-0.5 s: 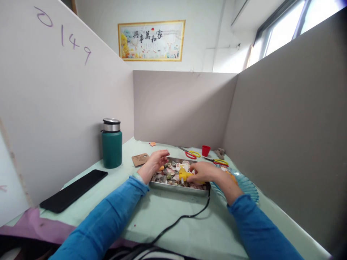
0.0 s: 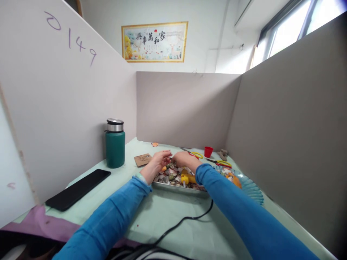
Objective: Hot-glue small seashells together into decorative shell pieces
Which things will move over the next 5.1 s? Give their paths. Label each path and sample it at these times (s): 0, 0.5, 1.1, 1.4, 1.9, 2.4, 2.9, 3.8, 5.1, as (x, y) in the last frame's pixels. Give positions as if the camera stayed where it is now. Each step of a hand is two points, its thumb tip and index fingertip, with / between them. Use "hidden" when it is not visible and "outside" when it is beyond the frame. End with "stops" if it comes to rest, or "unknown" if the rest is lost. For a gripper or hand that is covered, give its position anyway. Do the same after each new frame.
small brownish seashell piece: (171, 154) (171, 153) (176, 152) stops
small white seashell: hidden (182, 145) (182, 150) stops
left hand: (172, 153)/(170, 152) (173, 152)/(172, 151) (177, 152)/(176, 151) (178, 152)/(177, 152) (180, 153)/(178, 153) (180, 154)/(177, 154) (179, 154)/(176, 154) (178, 152)/(177, 152) (182, 154)/(180, 151)
right hand: (178, 165)/(174, 164) (184, 146)/(181, 148) (183, 150)/(183, 150) (182, 149)/(182, 151) (181, 150)/(181, 153) (179, 151)/(180, 152) (180, 153)/(180, 152) (181, 153)/(180, 152) (183, 153)/(181, 153)

